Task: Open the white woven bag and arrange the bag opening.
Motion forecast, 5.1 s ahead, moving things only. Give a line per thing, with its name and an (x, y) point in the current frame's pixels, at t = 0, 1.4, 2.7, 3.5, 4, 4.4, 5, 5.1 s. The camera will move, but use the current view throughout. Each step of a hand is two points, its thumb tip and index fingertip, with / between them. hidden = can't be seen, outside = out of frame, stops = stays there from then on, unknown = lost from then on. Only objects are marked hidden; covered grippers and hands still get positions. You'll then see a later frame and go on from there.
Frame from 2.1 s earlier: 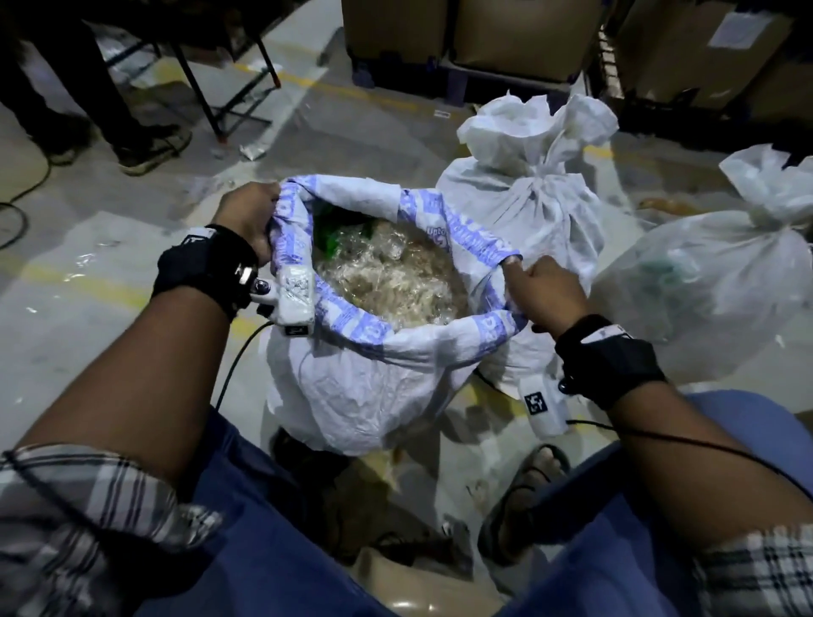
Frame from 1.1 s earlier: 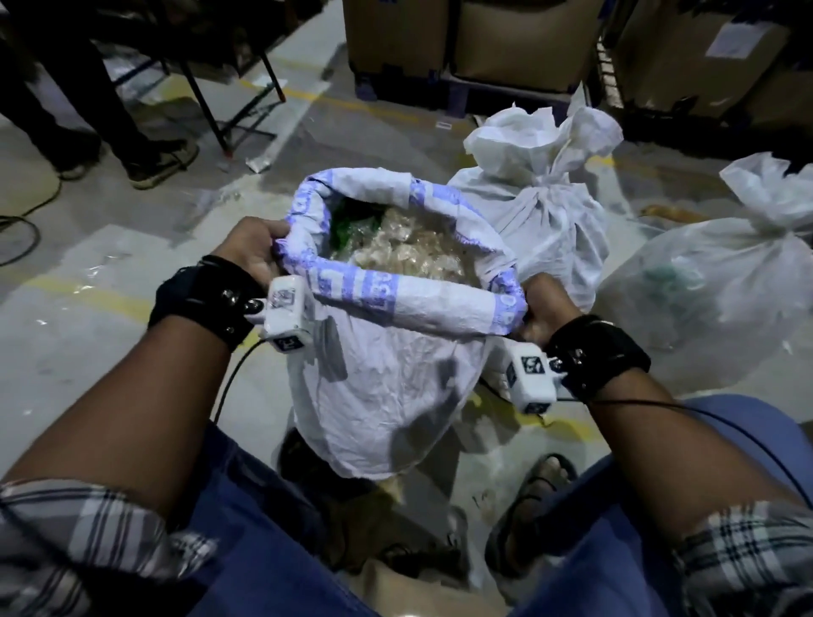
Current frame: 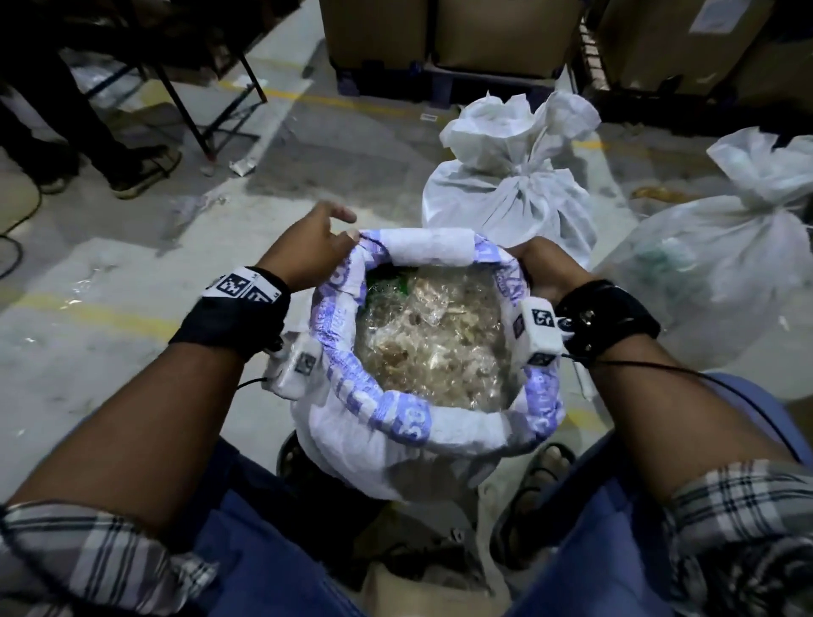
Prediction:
white woven bag with blue print: (426, 363) (403, 320) (374, 315) (321, 288) (281, 206) (286, 220) (313, 213) (312, 212)
left hand: (357, 230)/(353, 222) (344, 250)/(334, 258) (260, 235)/(269, 244) (246, 238)/(229, 249) (181, 155)/(142, 148) (215, 206)/(193, 187) (304, 218)/(290, 208) (299, 216)/(286, 206)
right hand: (493, 261)/(476, 269) (410, 340)/(402, 314) (499, 287)/(479, 287) (414, 233)/(413, 233) (389, 157)/(382, 145) (375, 215)/(375, 207) (368, 253)/(378, 239) (362, 254)/(373, 239)

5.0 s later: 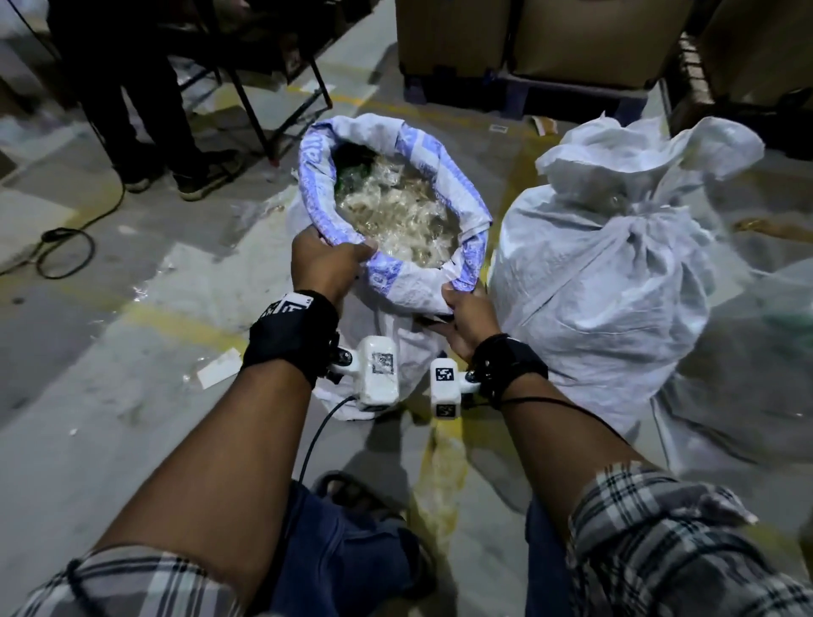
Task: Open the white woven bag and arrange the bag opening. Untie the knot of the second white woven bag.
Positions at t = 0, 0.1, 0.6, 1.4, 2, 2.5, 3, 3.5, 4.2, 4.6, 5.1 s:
plain white woven bag: (607, 274) (607, 274) (607, 274) (611, 281) (612, 364) (610, 424) (587, 417) (585, 417) (591, 460) (600, 457) (598, 443)
left hand: (375, 257)/(360, 244) (369, 254)/(356, 241) (391, 220)/(298, 218) (639, 278)/(630, 287) (660, 303)/(668, 295) (687, 316)/(671, 330) (688, 311)/(702, 322) (640, 327)/(734, 309) (649, 345)/(661, 328) (696, 337)/(707, 346) (636, 348)/(680, 356)
right hand: (439, 294)/(450, 276) (432, 295)/(444, 276) (475, 282)/(497, 279) (642, 285)/(657, 309) (664, 377)/(690, 401) (731, 383)/(739, 382) (666, 365)/(671, 368) (700, 352)/(698, 356) (697, 385)/(707, 394) (686, 381)/(693, 391) (695, 374)/(716, 401)

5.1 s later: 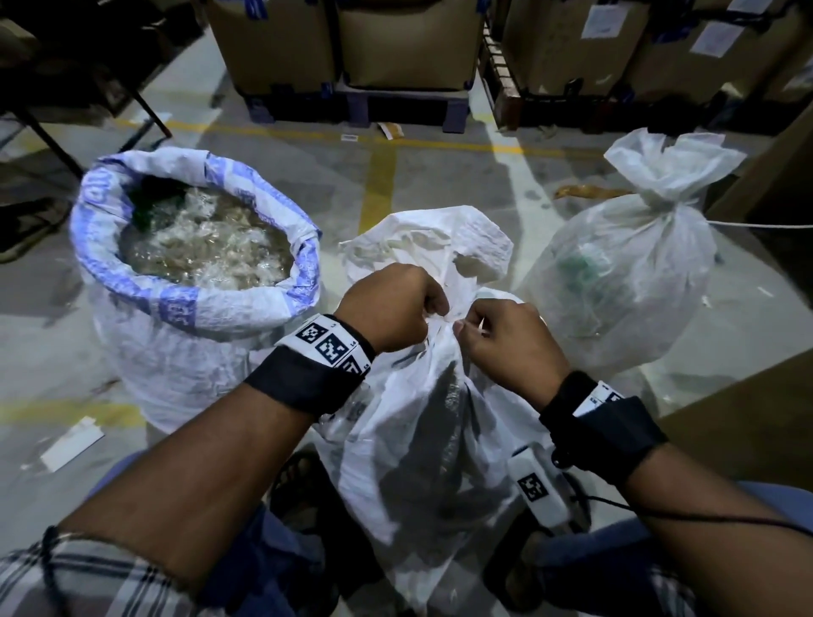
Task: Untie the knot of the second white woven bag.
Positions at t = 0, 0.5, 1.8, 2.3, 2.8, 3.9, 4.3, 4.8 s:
plain white woven bag: (426, 401) (429, 404) (439, 418) (431, 421) (425, 412) (427, 417) (429, 413) (429, 411)
thin white rope: hidden (444, 325) (456, 346) (450, 346) (451, 343) (444, 349) (439, 339) (443, 333)
left hand: (410, 312)/(447, 310) (421, 327)/(465, 318) (456, 340)/(450, 340) (446, 344)/(441, 343) (449, 339)/(432, 335) (427, 344)/(435, 343) (429, 336)/(433, 335) (436, 331)/(439, 332)
right hand: (459, 322)/(477, 339) (451, 316)/(459, 332) (459, 344)/(464, 352) (458, 346)/(455, 351) (457, 326)/(445, 330) (443, 352)/(449, 350) (449, 344)/(456, 346) (451, 339)/(453, 341)

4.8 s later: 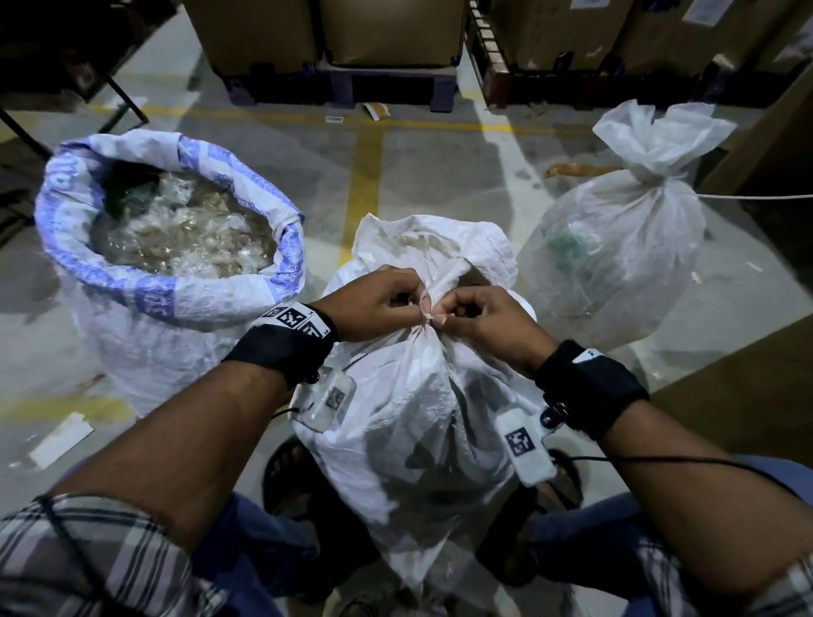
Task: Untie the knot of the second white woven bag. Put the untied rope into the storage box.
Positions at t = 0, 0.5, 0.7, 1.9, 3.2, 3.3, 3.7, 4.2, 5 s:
plain white woven bag: (415, 394) (416, 393) (418, 393) (418, 393) (453, 406) stops
thin white rope: (429, 315) (430, 308) (433, 308) (430, 306) (543, 229) (548, 201) outside outside outside
left hand: (422, 314)/(424, 315) (423, 305)/(424, 312) (428, 306)/(425, 312) (424, 304)/(429, 310) (495, 135)/(515, 155) (477, 126)/(500, 144) (627, 199)/(618, 185) (769, 367)/(767, 356) outside
right hand: (437, 322)/(440, 324) (436, 315)/(436, 314) (443, 311)/(445, 315) (439, 315)/(441, 316) (540, 282)/(526, 294) (601, 272)/(583, 283) outside outside outside

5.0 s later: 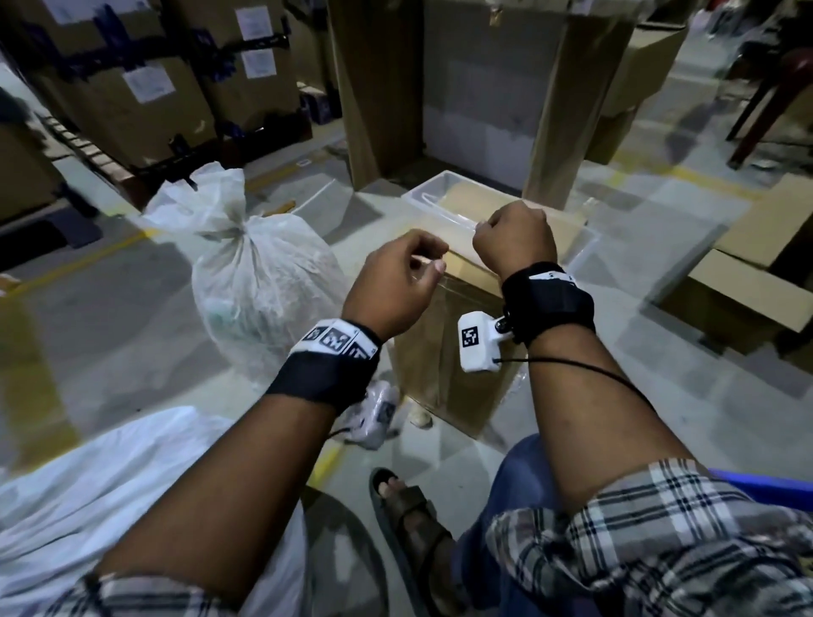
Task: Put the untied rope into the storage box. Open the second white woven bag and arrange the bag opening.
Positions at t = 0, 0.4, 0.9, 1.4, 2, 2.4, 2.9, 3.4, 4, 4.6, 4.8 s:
plain white woven bag: (114, 496) (114, 496) (114, 496) (114, 496) (114, 496) (114, 496) (150, 584) (156, 582) (156, 570) (147, 580) (161, 564)
thin white rope: (451, 212) (467, 223) (481, 243) (482, 246) hidden hidden hidden hidden hidden hidden hidden
left hand: (439, 261)/(445, 246) (438, 251)/(445, 207) (463, 244)/(463, 228) (470, 245)/(469, 233) (368, 233)/(369, 207) outside outside outside outside outside outside
right hand: (487, 227)/(486, 241) (497, 225)/(499, 233) (516, 235)/(522, 233) (510, 233)/(500, 236) (424, 232)/(406, 230) (128, 347)/(102, 351) outside outside outside outside outside

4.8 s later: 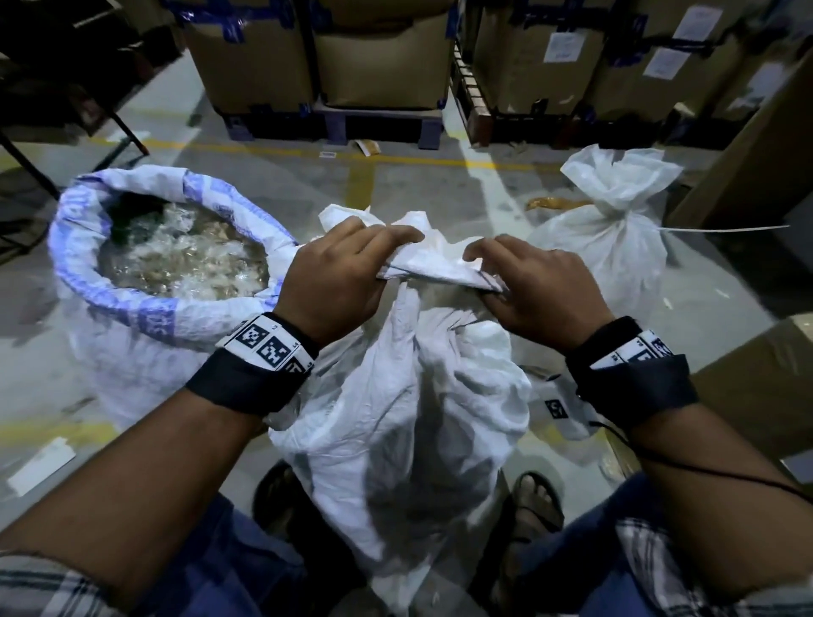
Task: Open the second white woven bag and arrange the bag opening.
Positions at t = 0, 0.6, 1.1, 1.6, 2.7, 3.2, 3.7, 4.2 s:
plain white woven bag: (404, 401) (396, 394) (418, 393) (416, 388) (428, 369) (412, 365) (417, 378) (418, 382)
left hand: (382, 261)/(411, 234) (372, 267)/(377, 272) (417, 298)/(420, 245) (382, 274)/(388, 272) (402, 286)/(407, 274) (336, 237)/(354, 211) (374, 285)/(390, 270) (367, 287)/(385, 275)
right hand: (479, 289)/(471, 255) (447, 321)/(434, 279) (502, 266)/(512, 286) (481, 300)/(480, 272) (469, 291)/(477, 302) (503, 274)/(506, 269) (441, 319)/(446, 256) (496, 332)/(500, 289)

